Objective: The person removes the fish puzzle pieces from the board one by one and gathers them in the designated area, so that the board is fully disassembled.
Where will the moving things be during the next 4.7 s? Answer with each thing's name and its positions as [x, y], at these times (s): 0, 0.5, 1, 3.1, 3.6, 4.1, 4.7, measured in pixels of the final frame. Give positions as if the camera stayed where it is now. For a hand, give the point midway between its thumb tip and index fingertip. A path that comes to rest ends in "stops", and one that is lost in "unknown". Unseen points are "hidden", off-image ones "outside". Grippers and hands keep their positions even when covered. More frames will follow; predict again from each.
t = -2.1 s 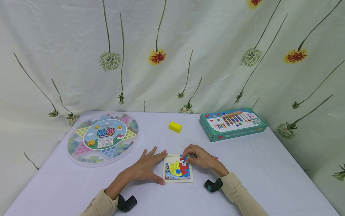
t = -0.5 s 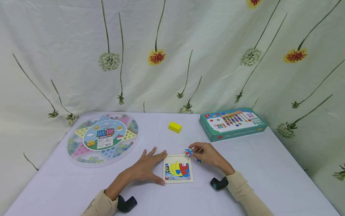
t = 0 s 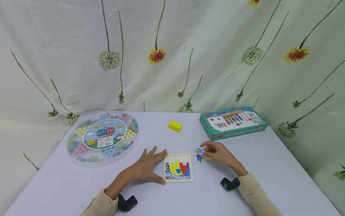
blue and red corner puzzle piece: [201, 150] [210, 152] [220, 154] [223, 157] stops
right hand: [195, 150] [205, 151] [215, 152] [218, 156] [215, 152] [200, 147] [178, 154]

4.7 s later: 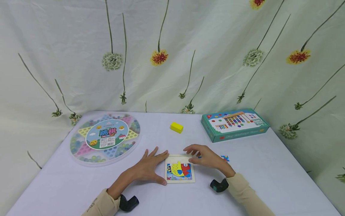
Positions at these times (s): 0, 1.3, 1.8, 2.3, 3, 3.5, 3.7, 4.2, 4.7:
right hand: [179, 155] [169, 165] stops

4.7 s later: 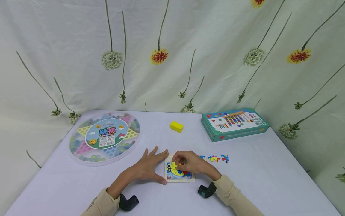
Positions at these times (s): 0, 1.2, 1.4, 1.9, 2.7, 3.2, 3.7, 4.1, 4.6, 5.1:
blue and yellow fish-tail puzzle piece: [171, 166] [173, 161] [174, 158] [184, 158] [198, 164] [203, 167] stops
right hand: [168, 165] [170, 160] [171, 158] [181, 157] [193, 162] [199, 165] stops

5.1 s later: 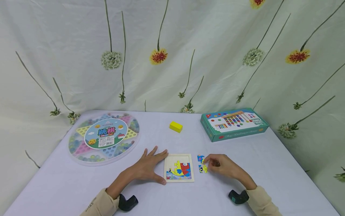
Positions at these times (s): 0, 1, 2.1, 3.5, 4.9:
right hand: [199, 165] [174, 161] stops

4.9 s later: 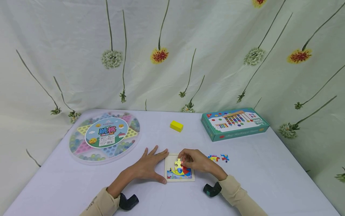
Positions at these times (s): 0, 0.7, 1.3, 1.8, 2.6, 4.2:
yellow fish-body puzzle piece: [179, 164] [179, 163] [182, 162] [190, 162] [208, 162] [216, 167]
right hand: [174, 161] [174, 160] [177, 159] [185, 160] [203, 159] [211, 164]

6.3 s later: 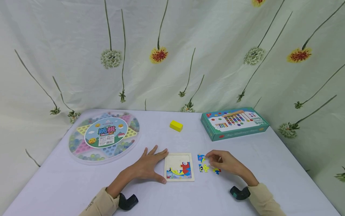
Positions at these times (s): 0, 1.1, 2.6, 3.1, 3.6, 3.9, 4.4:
right hand: [201, 160] [179, 162] [179, 166] stops

